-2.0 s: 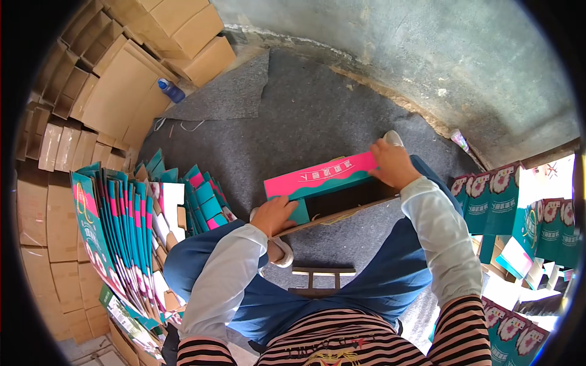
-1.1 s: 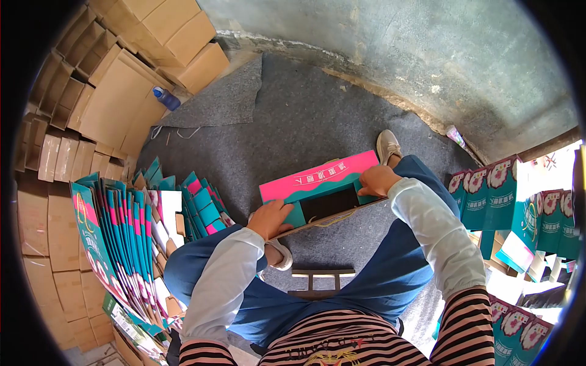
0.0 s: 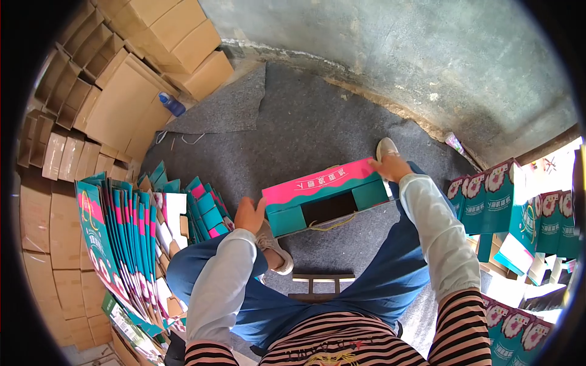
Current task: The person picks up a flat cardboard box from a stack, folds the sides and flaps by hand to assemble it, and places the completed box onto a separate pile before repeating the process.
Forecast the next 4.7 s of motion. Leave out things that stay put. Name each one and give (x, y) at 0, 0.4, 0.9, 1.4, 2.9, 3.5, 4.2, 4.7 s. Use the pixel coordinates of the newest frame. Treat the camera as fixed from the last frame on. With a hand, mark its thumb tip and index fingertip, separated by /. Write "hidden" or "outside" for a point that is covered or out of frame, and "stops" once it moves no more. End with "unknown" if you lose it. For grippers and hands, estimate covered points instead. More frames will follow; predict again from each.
teal and pink printed cardboard box: (325, 197) (322, 187) (488, 141) (532, 219) (533, 197) (534, 203) stops
teal and pink printed cardboard box: (92, 235) (92, 235) (92, 235) (92, 235) (92, 235) (96, 247) (118, 233) (240, 214)
left hand: (265, 200)/(256, 199) (265, 186)/(262, 194) (458, 186)/(438, 118) (515, 261)/(527, 218) (192, 266)/(169, 248) (117, 250)/(102, 246) (155, 298)/(147, 292) (240, 294)/(244, 287)
right hand: (368, 163)/(381, 166) (362, 154)/(374, 157) (553, 204)/(548, 187) (545, 279)/(543, 272) (539, 226)/(552, 221) (463, 199)/(470, 176) (333, 208)/(322, 200) (360, 174)/(343, 167)

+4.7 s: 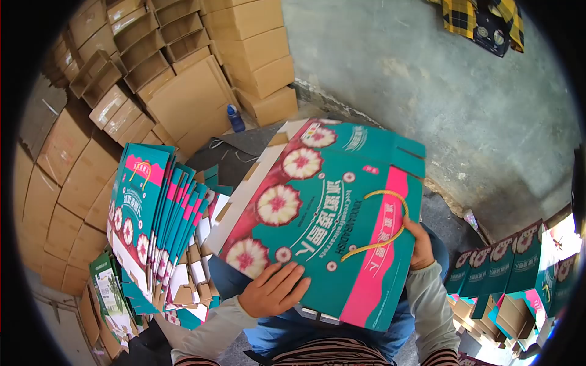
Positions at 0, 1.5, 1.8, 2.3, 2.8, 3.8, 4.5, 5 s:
teal and pink printed cardboard box: (320, 224) (372, 238) (370, 239) (367, 238) (367, 240) (341, 214) (360, 247) (370, 250)
left hand: (296, 288)/(305, 281) (400, 287)/(380, 249) unknown
right hand: (404, 219)/(392, 213) (402, 234)/(385, 241) (402, 233)/(383, 240) (397, 238)/(384, 241) (397, 242)/(388, 242) (402, 237)/(403, 233) (370, 240)/(372, 241) (408, 230)/(406, 230)

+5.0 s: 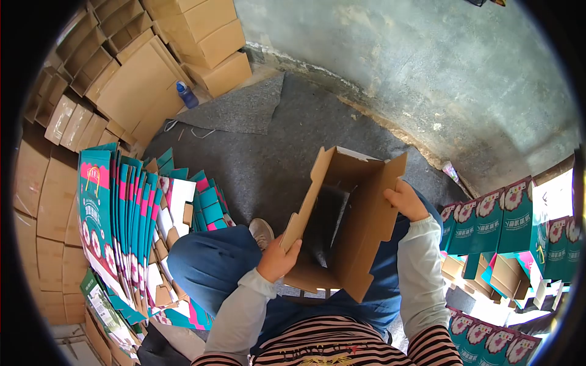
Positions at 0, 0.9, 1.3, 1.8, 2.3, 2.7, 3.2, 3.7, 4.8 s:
teal and pink printed cardboard box: (341, 220) (343, 213) (344, 216) (329, 202) (328, 204) (335, 209) (346, 198) (343, 194) (349, 202)
left hand: (300, 240)/(299, 229) (302, 234)/(300, 224) (304, 235)/(303, 224) (235, 182)/(237, 175) (324, 269)/(308, 242) (335, 209)/(316, 209) (319, 196)/(317, 194) (313, 197)/(296, 169) (344, 211)/(338, 181)
right hand: (383, 191)/(381, 191) (385, 176)/(389, 176) (367, 165)/(375, 151) (389, 169)/(396, 182) (389, 181)/(394, 184) (407, 208)/(403, 206) (369, 270)/(364, 266) (351, 311)/(340, 311) (354, 124)/(344, 131)

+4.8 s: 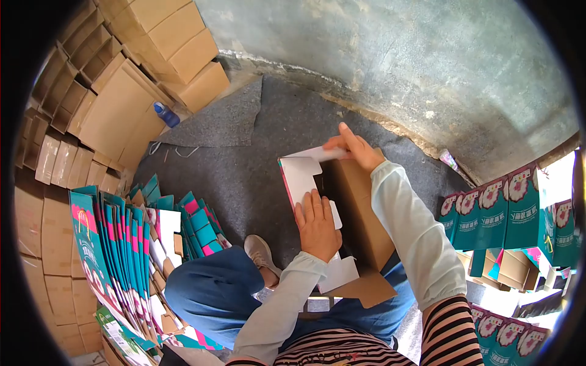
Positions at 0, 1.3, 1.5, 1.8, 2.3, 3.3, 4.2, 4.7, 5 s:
teal and pink printed cardboard box: (337, 220) (322, 221) (318, 222) (312, 218) (306, 215) stops
left hand: (333, 228)/(324, 198) (288, 279)/(283, 267) (282, 263)/(277, 251) (286, 263)/(285, 254) (295, 269)/(271, 249) (308, 266)/(295, 244) (302, 267)/(283, 245) (242, 246)/(243, 237) (235, 248)/(251, 244)
right hand: (333, 132)/(325, 139) (361, 186)/(372, 169) (366, 193)/(375, 179) (373, 189)/(369, 181) (355, 196)/(354, 169) (345, 229)/(328, 199) (346, 216)/(344, 191) (349, 170)/(354, 160) (354, 161)/(357, 168)

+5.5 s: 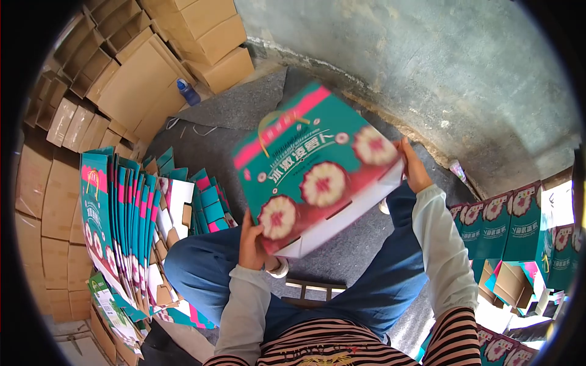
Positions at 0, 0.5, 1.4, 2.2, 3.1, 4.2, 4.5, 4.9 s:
teal and pink printed cardboard box: (316, 169) (316, 193) (327, 202) (325, 199) (327, 199) (324, 206) stops
left hand: (259, 222)/(261, 203) (242, 227)/(247, 213) (278, 206)/(265, 204) (266, 193)/(261, 191) (296, 200)/(287, 202) (275, 240)/(268, 230) (275, 238)/(269, 231) (285, 221)/(276, 216)
right hand: (402, 137)/(379, 145) (391, 150)/(375, 158) (372, 183)/(377, 178) (360, 166)/(378, 171) (366, 174)/(376, 170) (347, 202)/(346, 173) (350, 204)/(343, 172) (349, 201)/(344, 176)

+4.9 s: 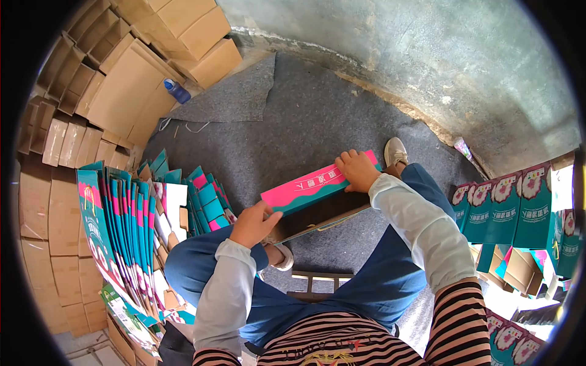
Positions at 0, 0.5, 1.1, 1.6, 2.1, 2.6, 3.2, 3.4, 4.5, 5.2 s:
teal and pink printed cardboard box: (321, 196) (322, 196) (322, 196) (325, 197) (325, 196) (326, 197) (328, 195) (326, 195) (567, 219) (574, 225)
left hand: (281, 217)/(271, 212) (295, 222)/(298, 204) (294, 227)/(300, 210) (296, 229)/(299, 210) (300, 231)/(299, 211) (301, 230)/(300, 211) (265, 193)/(272, 208) (269, 190)/(277, 205) (550, 256)/(567, 198) (545, 256)/(558, 223)
right hand: (349, 189)/(342, 163) (349, 189)/(342, 163) (348, 189)/(341, 162) (381, 166)/(389, 159) (364, 199)/(367, 194) (363, 200)/(365, 194) (362, 160)/(373, 160) (361, 156)/(372, 161) unknown

